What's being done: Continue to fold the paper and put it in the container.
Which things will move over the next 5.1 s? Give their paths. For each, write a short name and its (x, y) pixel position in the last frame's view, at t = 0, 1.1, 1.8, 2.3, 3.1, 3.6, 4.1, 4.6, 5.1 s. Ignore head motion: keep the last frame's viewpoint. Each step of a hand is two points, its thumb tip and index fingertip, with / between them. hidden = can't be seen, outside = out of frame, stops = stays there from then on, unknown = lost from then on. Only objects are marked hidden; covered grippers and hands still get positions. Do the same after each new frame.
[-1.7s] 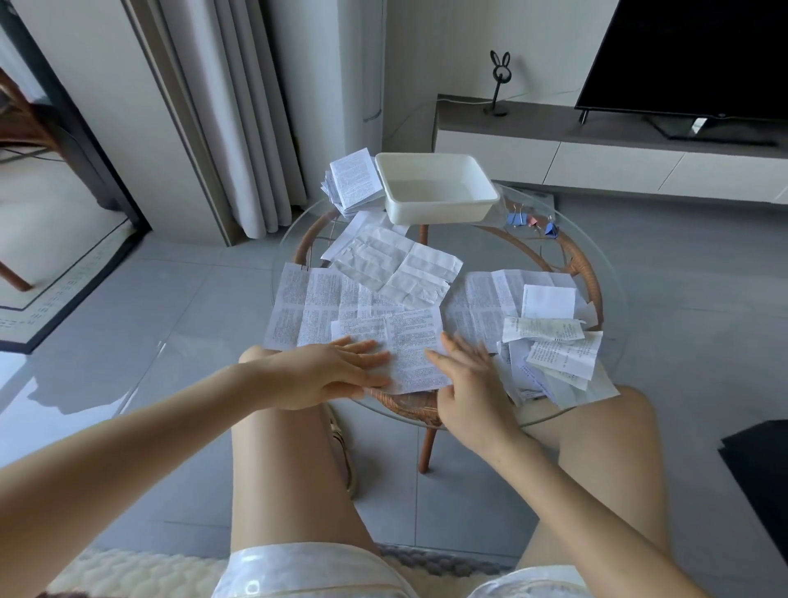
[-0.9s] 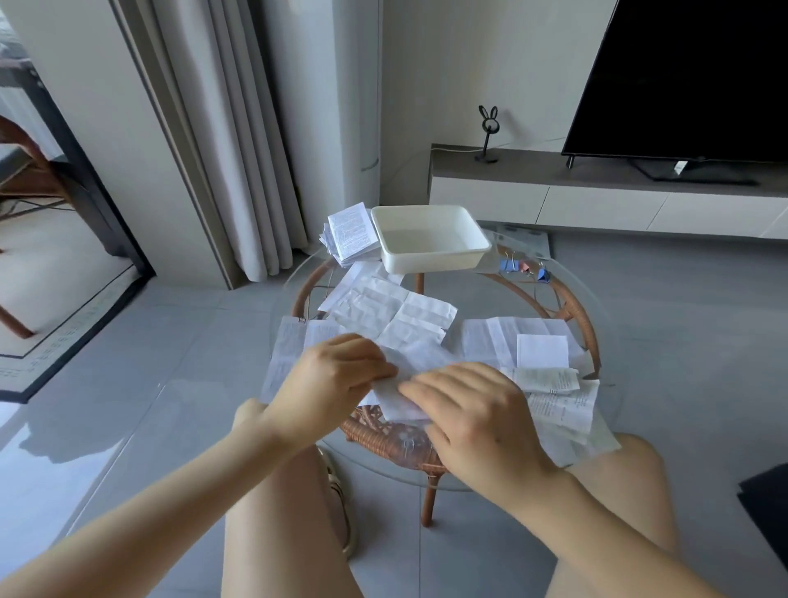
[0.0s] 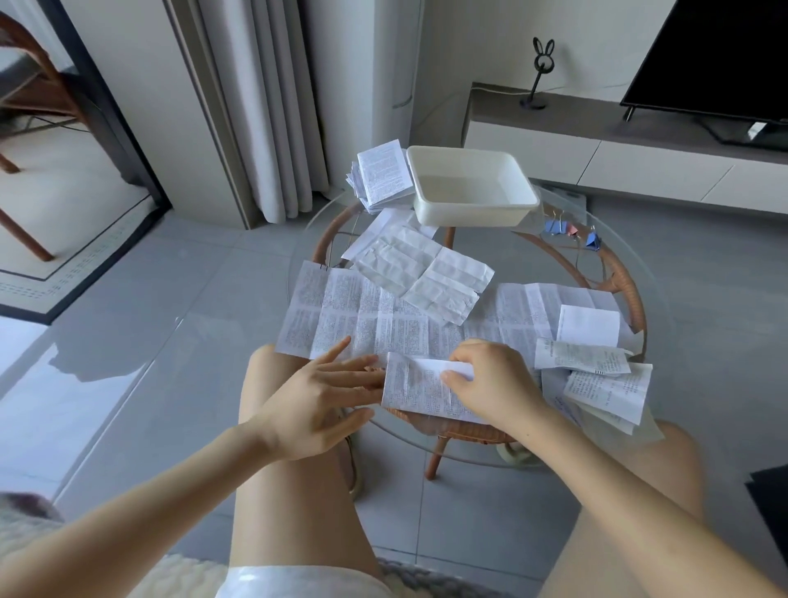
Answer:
white printed leaflet: (427, 387) (436, 385) (430, 386) (425, 392) (427, 379) (477, 299) (531, 254) (504, 260) (489, 253)
left hand: (372, 398)/(387, 392) (422, 385)/(426, 367) (419, 395)/(421, 361) (405, 394)/(419, 361) (399, 397)/(421, 360) (446, 283)/(425, 304) (434, 206)/(434, 194) (462, 200)/(456, 202) (462, 203)/(460, 199)
right hand: (444, 362)/(452, 369) (443, 357)/(457, 372) (446, 385)/(439, 363) (466, 424)/(429, 368) (471, 409)/(454, 403) (521, 294)/(518, 295) (562, 261)/(573, 259) (531, 256)/(540, 259) (527, 248)/(531, 239)

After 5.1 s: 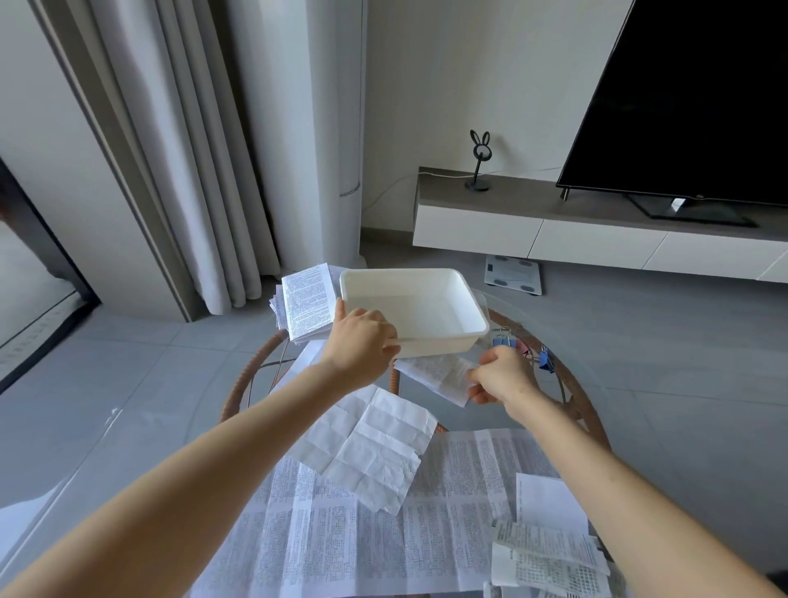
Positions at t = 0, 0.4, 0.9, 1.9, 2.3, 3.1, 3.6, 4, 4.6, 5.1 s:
creased off-white leaflet: (366, 445) (366, 445) (329, 449) outside (323, 584) (331, 570) (323, 568) (305, 570) stops
left hand: (398, 335)/(396, 326) (354, 345)/(359, 336) (302, 452)/(307, 420) outside outside outside/(330, 544) outside/(326, 538) outside/(330, 540) (272, 509)/(278, 492) (272, 514)/(247, 525)
right hand: (476, 375)/(480, 361) (363, 477)/(382, 431) (387, 455)/(376, 462) outside (363, 520)/(403, 579) (346, 521)/(380, 549) (353, 516)/(383, 547) (344, 551)/(336, 507) (314, 576)/(330, 535) (318, 581)/(331, 533)

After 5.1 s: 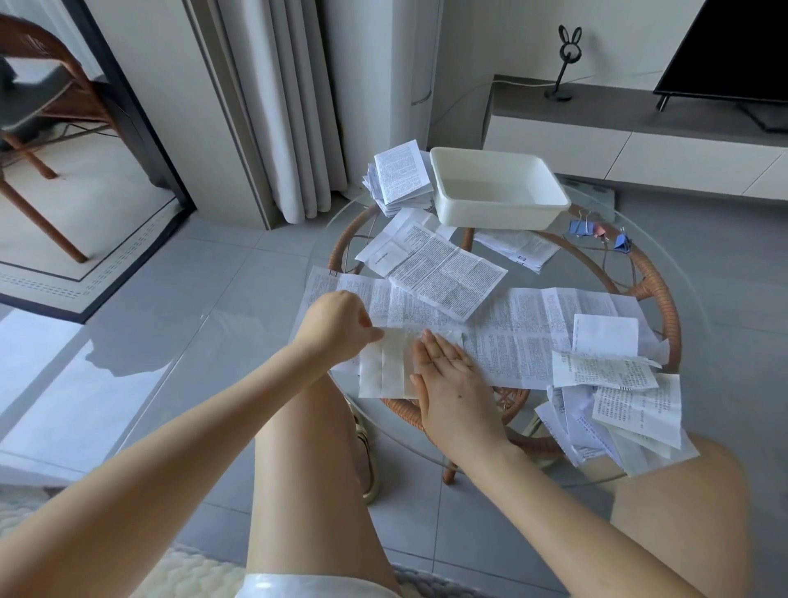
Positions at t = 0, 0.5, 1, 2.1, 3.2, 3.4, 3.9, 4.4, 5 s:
creased off-white leaflet: (404, 364) (407, 361) (417, 359) (459, 417) (457, 413) (458, 413) (457, 416) (458, 417) (453, 432)
left hand: (379, 325)/(360, 332) (402, 395)/(398, 381) (401, 397)/(392, 393) (432, 420)/(436, 421) (444, 409)/(429, 422) (438, 413)/(428, 424) (441, 420)/(437, 415) (424, 415)/(439, 417) (410, 474)/(425, 439)
right hand: (417, 369)/(421, 351) (402, 376)/(420, 345) (470, 389)/(458, 374) (473, 462)/(461, 468) (464, 388)/(470, 383) (465, 387)/(471, 379) (475, 400)/(479, 377) (495, 446)/(474, 388) (478, 504)/(483, 445)

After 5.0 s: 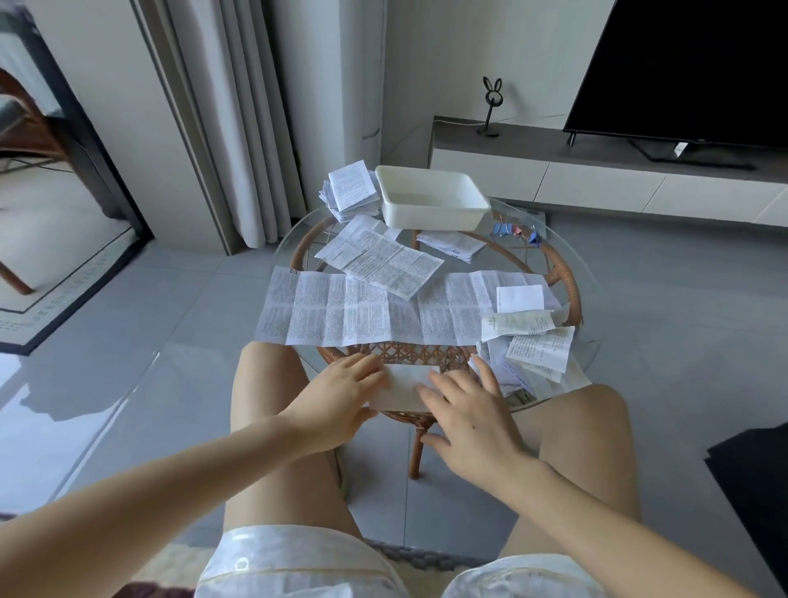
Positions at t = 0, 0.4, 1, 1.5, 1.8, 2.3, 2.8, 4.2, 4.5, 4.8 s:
creased off-white leaflet: (404, 387) (429, 303) (469, 241) stops
leaflet with dense black print: (393, 265) (393, 265) (393, 265) (393, 265) (398, 251) (393, 312) (393, 353) stops
left hand: (369, 425)/(380, 393) (400, 294)/(400, 298) (375, 231)/(384, 230) (363, 307)/(378, 284) (373, 273)/(382, 266) (352, 308)/(375, 308) (347, 390)/(371, 385) (376, 354)/(373, 348) (379, 364)/(372, 349) (367, 366)/(370, 344)
right hand: (427, 442)/(429, 394) (451, 295)/(465, 319) (485, 240)/(488, 242) (451, 252)/(438, 238) (430, 275)/(414, 272) (431, 319)/(420, 318) (404, 333)/(418, 340) (390, 331)/(402, 324) (413, 371)/(416, 332) (445, 381)/(416, 337)

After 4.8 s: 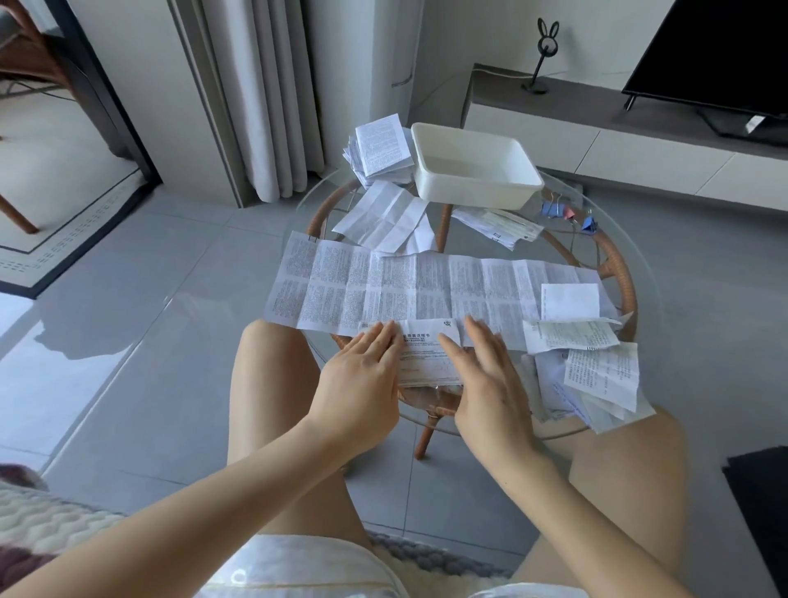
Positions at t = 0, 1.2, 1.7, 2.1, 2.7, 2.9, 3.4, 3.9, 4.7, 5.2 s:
leaflet with dense black print: (422, 353) (434, 393) (433, 386) (433, 386) (429, 384) (432, 388) (437, 389) (529, 278) (574, 246) (574, 246)
long printed paper sheet: (433, 290) (433, 290) (433, 290) (433, 290) (433, 290) (433, 290) (433, 290) (433, 290) (457, 269) (446, 158)
small bunch of folded leaflets: (571, 328) (571, 328) (571, 328) (571, 328) (571, 328) (571, 328) (571, 328) (571, 328) (561, 320) (523, 285)
left hand: (389, 369)/(392, 340) (400, 406)/(397, 404) (392, 369)/(393, 372) (417, 383)/(413, 384) (410, 387)/(412, 387) (405, 387)/(411, 390) (402, 389)/(415, 389) (400, 358)/(408, 319) (405, 288)/(430, 271) (411, 117)/(422, 128)
right hand: (474, 391)/(446, 338) (447, 389)/(464, 407) (437, 360)/(442, 365) (436, 358)/(444, 365) (444, 401)/(448, 361) (465, 409)/(453, 366) (470, 432)/(459, 410) (582, 269)/(574, 282) (532, 334)/(531, 298) (564, 306)/(555, 311)

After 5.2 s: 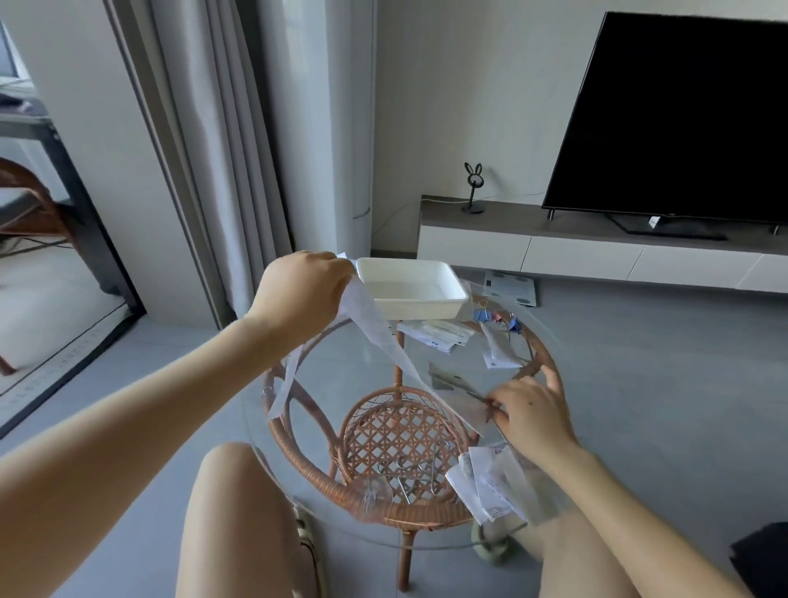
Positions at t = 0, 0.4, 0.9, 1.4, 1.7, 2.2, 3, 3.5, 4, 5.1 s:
long printed paper sheet: (359, 300) (344, 248) (314, 244) (290, 258) (308, 264) (422, 278) (382, 435) (377, 446) (383, 453) (374, 477)
small bunch of folded leaflets: (458, 385) (489, 360) (477, 369) (465, 378) stops
left hand: (332, 272)/(343, 277) (308, 186)/(319, 191) (268, 194)/(272, 211) (250, 212)/(250, 222) (262, 218)/(263, 218) (307, 285)/(324, 281) (300, 458)/(327, 457) (292, 391)/(291, 383) (304, 388)/(298, 376) (289, 403)/(302, 396)
right hand: (492, 401)/(487, 406) (494, 370)/(493, 365) (465, 422)/(439, 340) (417, 443)/(402, 338) (362, 392)/(379, 348) (504, 348)/(509, 349) (346, 366)/(360, 371) (320, 380)/(327, 377) (321, 401)/(321, 394) (307, 406)/(298, 395)

